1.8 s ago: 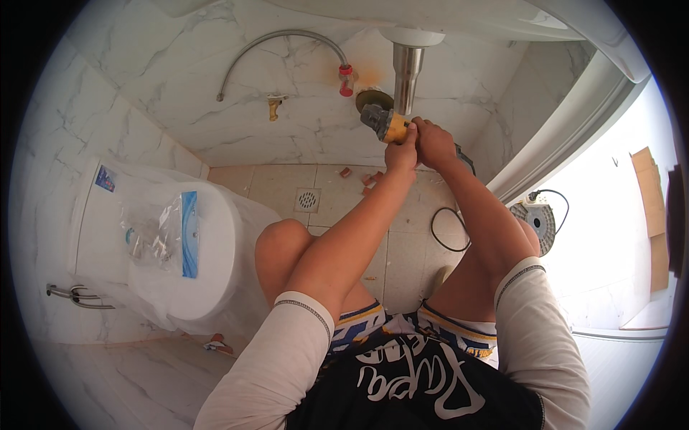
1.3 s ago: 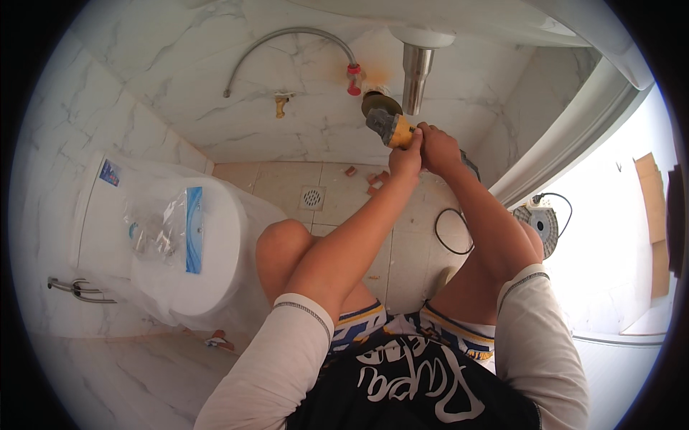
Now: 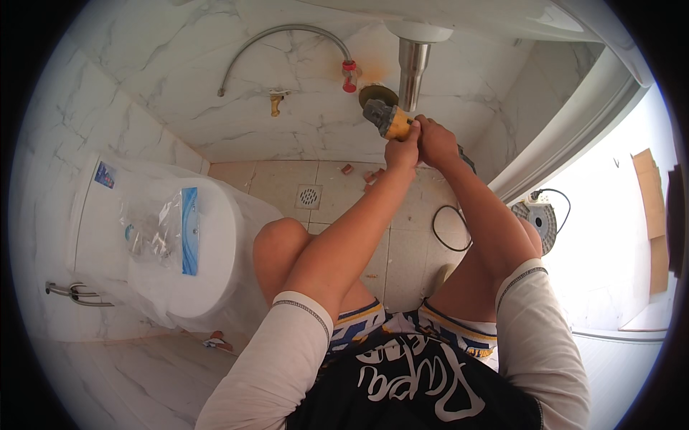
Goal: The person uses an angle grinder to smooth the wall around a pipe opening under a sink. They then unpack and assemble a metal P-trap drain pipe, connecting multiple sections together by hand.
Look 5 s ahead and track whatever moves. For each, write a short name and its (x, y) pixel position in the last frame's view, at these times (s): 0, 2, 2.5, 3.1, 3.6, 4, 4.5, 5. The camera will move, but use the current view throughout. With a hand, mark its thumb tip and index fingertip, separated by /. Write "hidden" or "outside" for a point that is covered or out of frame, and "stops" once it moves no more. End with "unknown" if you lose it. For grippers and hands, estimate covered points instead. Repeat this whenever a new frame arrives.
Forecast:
yellow angle grinder: (401, 126) (415, 145) (425, 131) (423, 125) stops
left hand: (414, 122)/(408, 133) (428, 139)/(426, 150) (439, 130)/(433, 138) (440, 125)/(427, 135) stops
right hand: (414, 143)/(419, 126) (430, 158)/(433, 145) (436, 140)/(441, 130) (436, 131)/(439, 120) (434, 130)/(437, 119) (434, 129)/(437, 119) (434, 130)/(437, 121) (432, 135)/(436, 125)

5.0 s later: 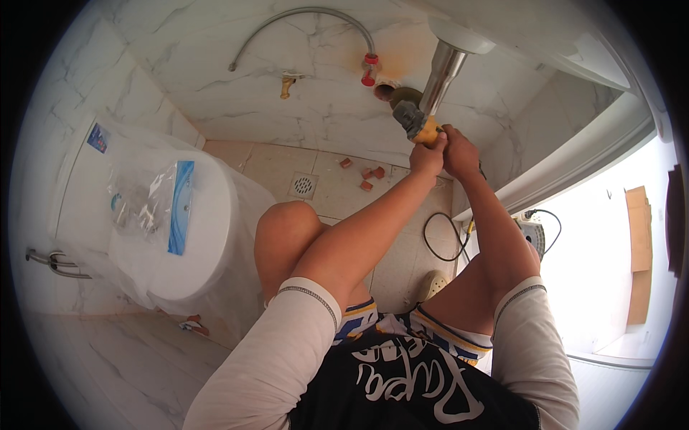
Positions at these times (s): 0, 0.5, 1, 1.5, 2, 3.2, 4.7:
yellow angle grinder: (427, 132) (425, 133) (424, 131) (423, 132) (421, 132) (415, 129) (408, 127)
left hand: (443, 133)/(432, 143) (441, 134)/(430, 146) (439, 131)/(427, 145) (438, 132)/(427, 144) (435, 130)/(425, 143) (431, 129)/(421, 141) (423, 126)/(413, 138)
right hand: (439, 141)/(443, 132) (437, 141)/(442, 135) (436, 139)/(439, 130) (434, 140)/(439, 132) (433, 140)/(437, 132) (428, 139)/(431, 130) (420, 136)/(425, 128)

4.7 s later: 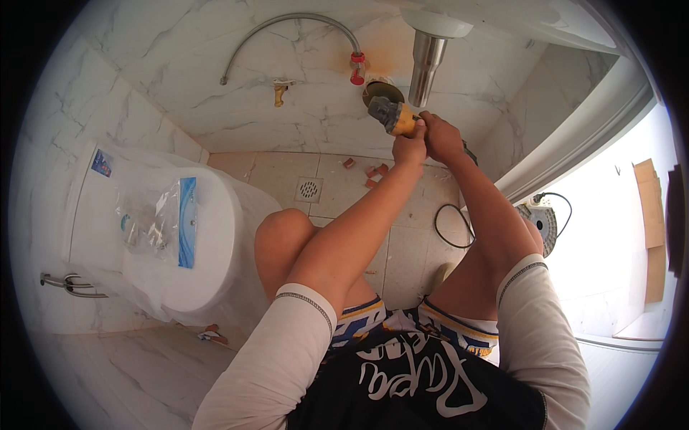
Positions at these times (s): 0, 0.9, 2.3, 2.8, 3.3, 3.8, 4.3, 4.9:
yellow angle grinder: (406, 121) (402, 127) (429, 129) (422, 124) (428, 123) (428, 120) (415, 115) (426, 119)
left hand: (420, 118)/(413, 132) (416, 123)/(407, 137) (446, 129)/(429, 142) (437, 125)/(426, 136) (443, 123)/(429, 137) (444, 118)/(427, 130) (432, 112)/(418, 128) (442, 118)/(427, 134)
right hand: (419, 129)/(423, 121) (415, 135)/(418, 125) (439, 137)/(443, 126) (433, 132)/(436, 122) (439, 130)/(441, 120) (438, 124)/(441, 113) (427, 121)/(430, 111) (436, 126)/(440, 115)

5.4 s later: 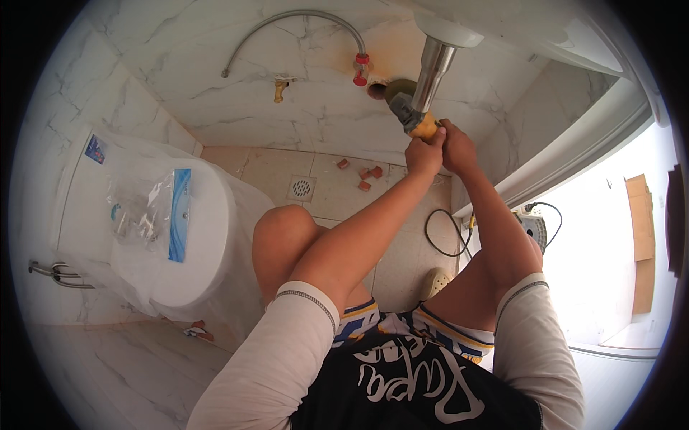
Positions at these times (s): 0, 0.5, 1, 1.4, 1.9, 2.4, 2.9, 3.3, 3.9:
yellow angle grinder: (425, 128) (413, 122) (415, 122) (421, 124) (422, 127) (421, 131) (418, 135) (413, 140) (403, 123)
left hand: (443, 128)/(425, 143) (429, 120)/(414, 135) (432, 122)/(416, 135) (436, 124)/(421, 138) (438, 128)/(423, 143) (438, 133)/(422, 149) (432, 137)/(419, 151) (428, 138)/(416, 153) (418, 122)/(407, 137)
right hand: (435, 135)/(439, 125) (425, 126)/(428, 117) (428, 127)/(431, 119) (432, 130)/(436, 122) (433, 135)/(437, 126) (432, 143)/(438, 132) (428, 148)/(433, 137) (426, 148)/(429, 140) (419, 132)/(423, 126)

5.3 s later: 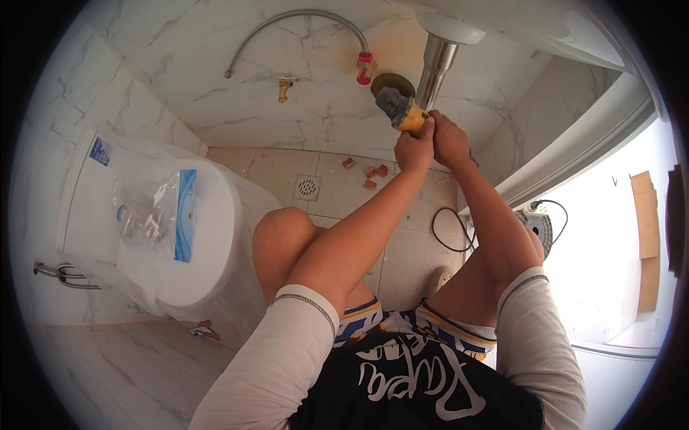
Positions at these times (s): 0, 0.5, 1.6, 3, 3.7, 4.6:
yellow angle grinder: (413, 119) (411, 119) (412, 119) (451, 143) (458, 130) (597, 252)
left hand: (429, 119)/(415, 134) (427, 118)/(414, 134) (428, 119)/(415, 134) (467, 215)/(454, 213) (462, 208)/(453, 206) (451, 223)/(436, 206)
right hand: (427, 127)/(430, 121) (425, 127)/(429, 121) (426, 127)/(429, 121) (440, 163)/(452, 144) (444, 148)/(461, 135) (579, 257)/(594, 241)

